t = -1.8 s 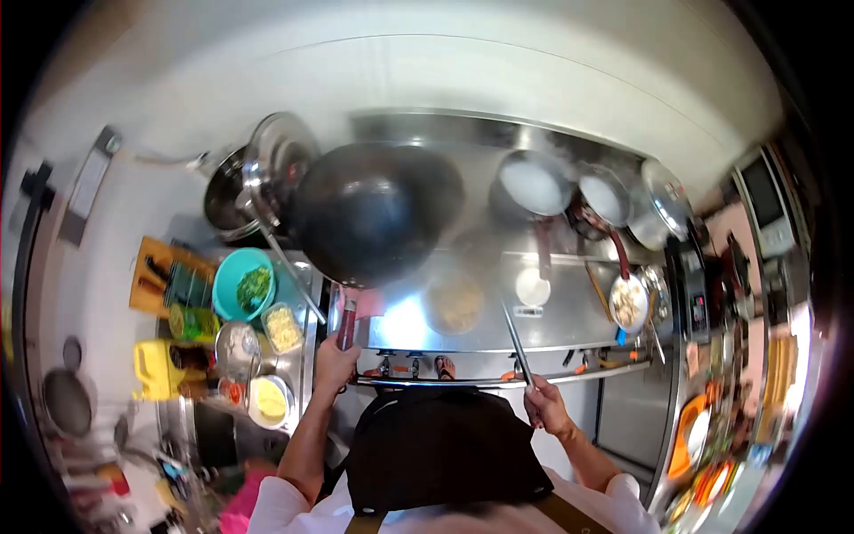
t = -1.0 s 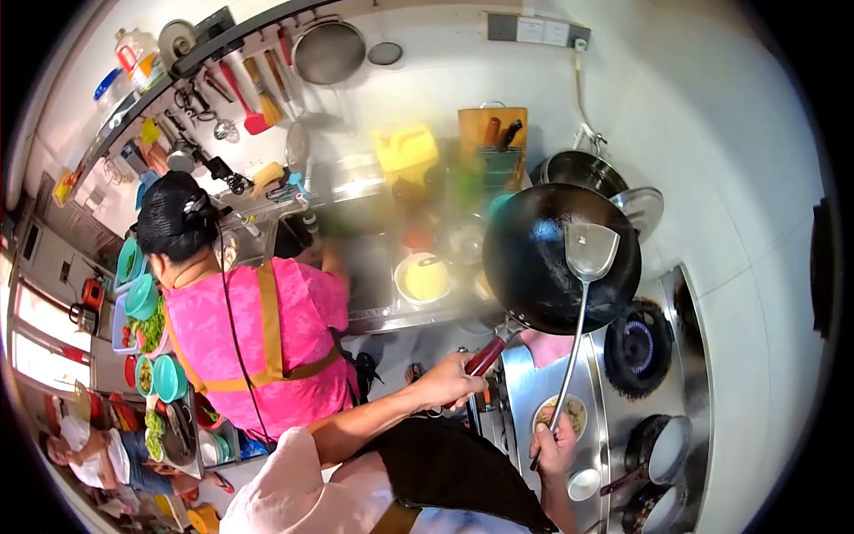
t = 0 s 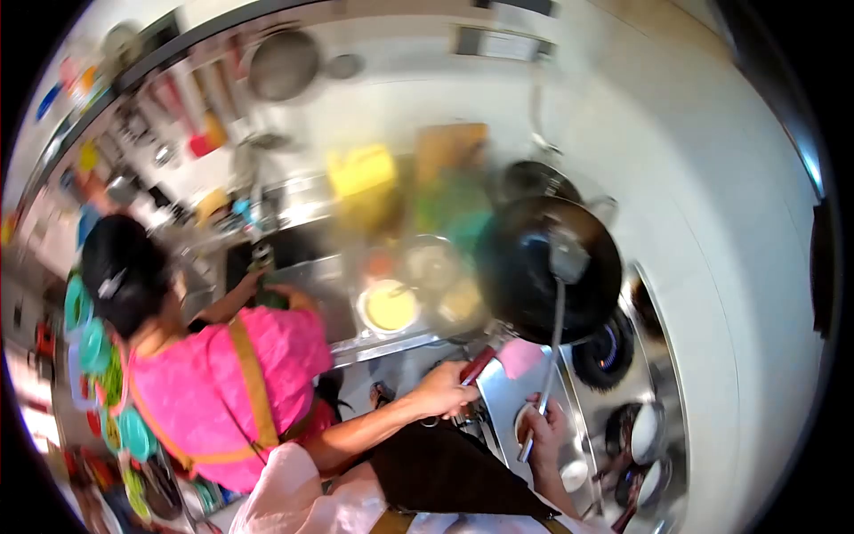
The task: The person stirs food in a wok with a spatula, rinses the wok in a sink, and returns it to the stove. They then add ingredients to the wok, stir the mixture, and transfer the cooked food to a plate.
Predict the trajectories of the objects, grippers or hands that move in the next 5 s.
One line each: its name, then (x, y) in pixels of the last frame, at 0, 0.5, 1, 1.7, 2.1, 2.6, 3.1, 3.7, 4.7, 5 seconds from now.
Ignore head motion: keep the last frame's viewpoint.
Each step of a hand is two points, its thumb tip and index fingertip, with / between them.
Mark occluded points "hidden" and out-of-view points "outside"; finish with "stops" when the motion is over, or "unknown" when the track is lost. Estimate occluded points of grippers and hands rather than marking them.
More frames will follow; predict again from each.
black wok with red handle: (548, 270) (566, 299) (567, 302) (572, 305) (548, 275) (338, 252) (285, 303) (283, 285) (297, 288) (298, 288)
long metal spatula: (556, 334) (562, 354) (537, 351) (548, 354) (524, 342) (358, 343) (274, 347) (283, 293) (300, 269) (296, 262)
left hand: (480, 393)/(475, 387) (503, 402)/(501, 398) (506, 410)/(507, 405) (499, 409)/(497, 404) (478, 416)/(479, 408) (375, 423)/(368, 416) (295, 393)/(296, 398) (290, 332)/(287, 339) (267, 344)/(264, 342) (271, 346)/(268, 347)
right hand: (530, 409)/(529, 401) (558, 397)/(531, 390) (505, 405)/(486, 408) (492, 403)/(482, 406) (498, 400)/(482, 408) (386, 416)/(377, 410) (284, 367)/(283, 375) (290, 306)/(294, 309) (327, 259)/(319, 260) (317, 250)/(320, 248)

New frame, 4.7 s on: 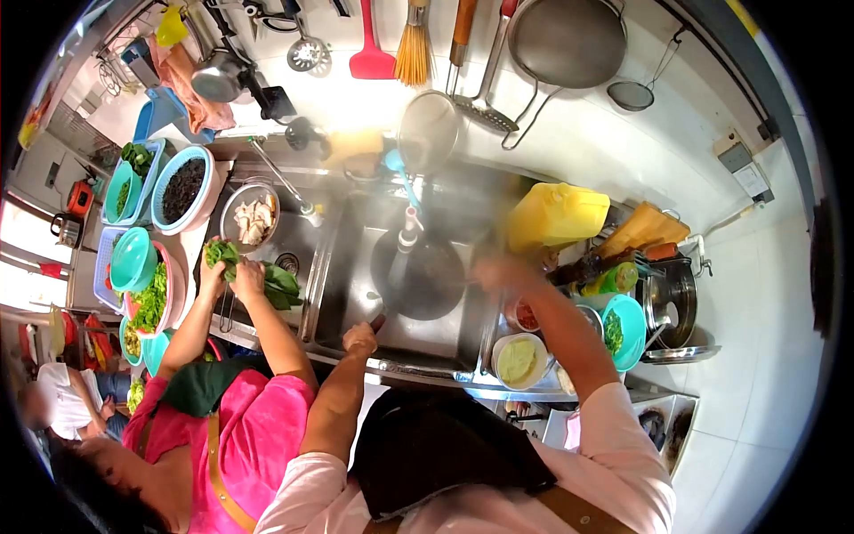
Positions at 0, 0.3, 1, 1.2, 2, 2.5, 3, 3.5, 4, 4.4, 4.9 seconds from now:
long metal spatula: (447, 278) (452, 277) (447, 277) (440, 295) hidden hidden (364, 311) (370, 312) (367, 320) (359, 303) (350, 291)
bamboo wok brush: (415, 43) (415, 43) (415, 43) (415, 43) (415, 43) (419, 16) (444, 261) (415, 312) (419, 302) (435, 311) (418, 295)
left hand: (370, 337)/(365, 331) (373, 340)/(367, 336) (378, 342)/(373, 342) (367, 324)/(359, 317) (408, 260)/(414, 263) (382, 300)/(384, 303) (354, 329)/(351, 328) (353, 339)/(351, 331) (346, 340)/(349, 350) (334, 337)/(328, 347) (328, 333)/(324, 345)
right hand: (485, 286)/(473, 278) (485, 278)/(486, 274) (471, 288)/(468, 292) (446, 302)/(441, 309) (379, 237)/(377, 243) outside (437, 248)/(446, 245) (409, 327)/(411, 328) (422, 307)/(429, 310) (429, 324)/(437, 321) (423, 303)/(430, 298)

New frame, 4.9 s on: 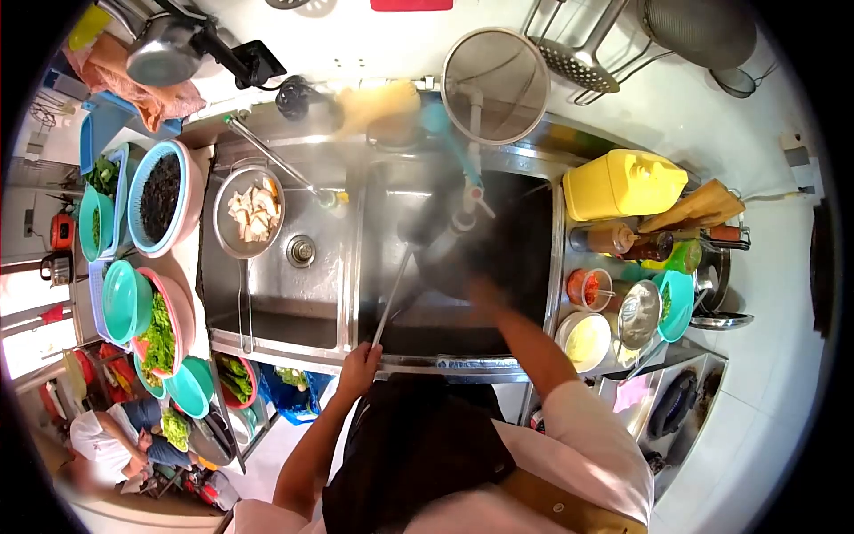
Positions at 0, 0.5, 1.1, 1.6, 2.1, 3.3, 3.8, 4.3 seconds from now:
black wok with red handle: (463, 248) (463, 248) (463, 248) (463, 248) (467, 247) (461, 260) (494, 289) (540, 333)
long metal spatula: (395, 290) (392, 296) (384, 289) (401, 309) (432, 268) hidden hidden hidden
bamboo wok brush: (460, 267) (484, 278) (446, 247) (465, 248) (504, 258) outside stops
left hand: (378, 347)/(375, 359) (377, 350)/(372, 358) (370, 345)/(364, 353) (387, 344)/(374, 349) (405, 314)/(400, 306) (442, 366)/(439, 363) unknown
right hand: (472, 280)/(478, 271) (482, 291)/(488, 279) (459, 278)/(464, 276) (448, 257)/(451, 264) (515, 259)/(523, 249) (499, 193)/(507, 174) unknown

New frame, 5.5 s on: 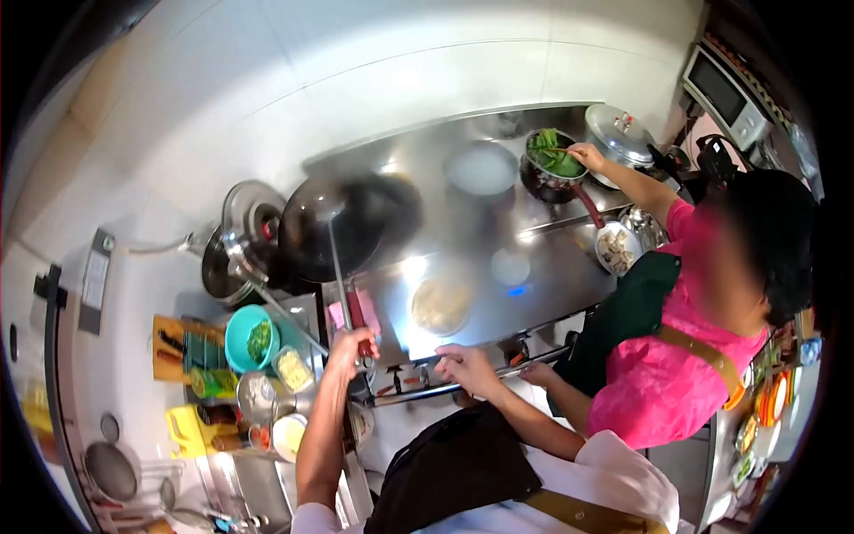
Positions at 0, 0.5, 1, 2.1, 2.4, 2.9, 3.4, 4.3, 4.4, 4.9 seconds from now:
black wok with red handle: (334, 230) (362, 202) (356, 211) stops
long metal spatula: (336, 264) (369, 239) (381, 230) stops
saucepan with dark red handle: (480, 178) (480, 178) (480, 178) (439, 136) (341, 189) (236, 355) (221, 378) (215, 426) (212, 429) (232, 498)
mesh strainer with wooden handle: (193, 517) (193, 517) (193, 517) (193, 517) (193, 517) (193, 517) (191, 516) (186, 533) outside outside
left hand: (370, 329)/(373, 335) (388, 272)/(388, 276) (427, 365)/(428, 368) (357, 440)/(356, 437) (245, 492)/(245, 488) (159, 523)/(156, 527) (135, 518)/(141, 518) (126, 532)/(130, 528) outside/(138, 533) outside
right hand: (448, 362)/(438, 352) (465, 342)/(459, 337) (516, 236)/(519, 240) (441, 215)/(445, 214) (355, 295)/(348, 294) (256, 481)/(255, 481) (258, 496)/(257, 493) (261, 509)/(264, 502) (260, 511)/(264, 502) (266, 521)/(266, 517)

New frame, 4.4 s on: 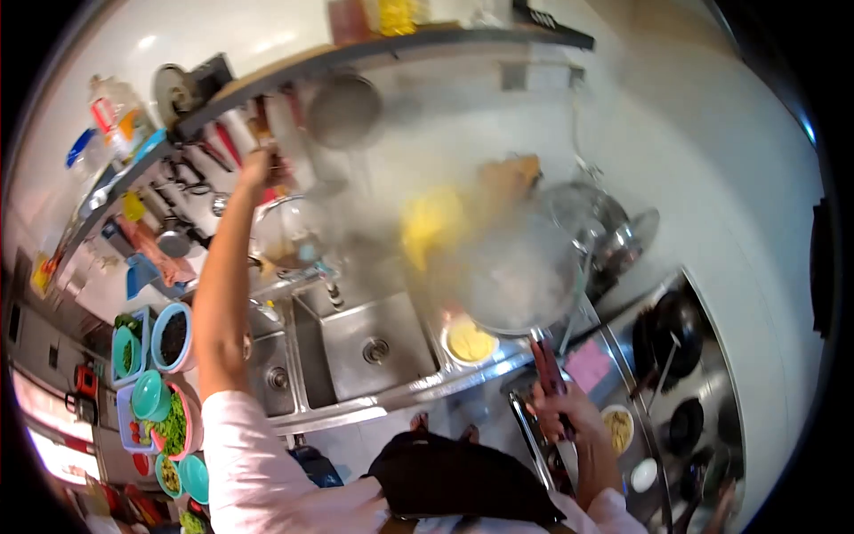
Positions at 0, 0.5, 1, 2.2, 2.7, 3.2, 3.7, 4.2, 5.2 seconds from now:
saucepan with dark red handle: (514, 278) (407, 297) (357, 327) (362, 334) (373, 337) (368, 336) (375, 322) (376, 321) (343, 339)
mesh strainer with wooden handle: (290, 231) (324, 332) (297, 370) (315, 373) (324, 375) (336, 367) (344, 364) (334, 357) (314, 341)
left hand: (275, 143)/(281, 152) (274, 352)/(283, 339) (305, 425)/(292, 401) (317, 434)/(317, 427) (326, 435)/(327, 429) (347, 425)/(348, 428) (353, 419)/(354, 421) (340, 419)/(340, 421) (320, 421)/(325, 422)
right hand: (540, 404)/(545, 402) (476, 388)/(477, 385) (399, 395)/(402, 393) (387, 410)/(392, 407) (389, 410)/(395, 409) (383, 413)/(389, 413) (403, 411)/(409, 402) (393, 405)/(398, 397) (364, 426)/(370, 425)

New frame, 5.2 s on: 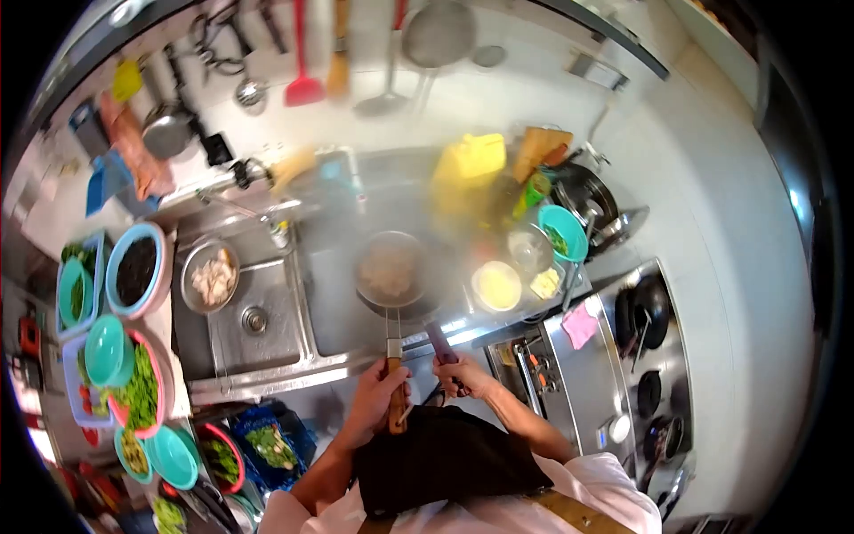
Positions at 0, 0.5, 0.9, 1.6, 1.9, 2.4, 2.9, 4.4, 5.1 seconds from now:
long metal spatula: (640, 340) (640, 340) (640, 340) (640, 340) (640, 340) (651, 338) (666, 330) hidden (650, 325)
saucepan with dark red handle: (394, 272) (583, 276) (678, 359) (661, 392) stops
mesh strainer with wooden handle: (390, 271) (607, 278) (684, 356) (667, 388) stops
left hand: (403, 369)/(406, 371) (616, 357)/(612, 364) (607, 373)/(601, 364) (556, 387)/(559, 384) (549, 388)/(547, 387) (547, 384)/(542, 384) (547, 383)/(547, 381) (501, 350)/(497, 343) (480, 366)/(474, 358)
right hand: (437, 372)/(441, 370) (588, 381)/(585, 378) (668, 389)/(665, 392) (655, 401)/(651, 403) (648, 401)/(645, 402) (650, 357)/(651, 356) (671, 350)/(669, 356) (625, 325)/(617, 315) (655, 345)/(653, 346)

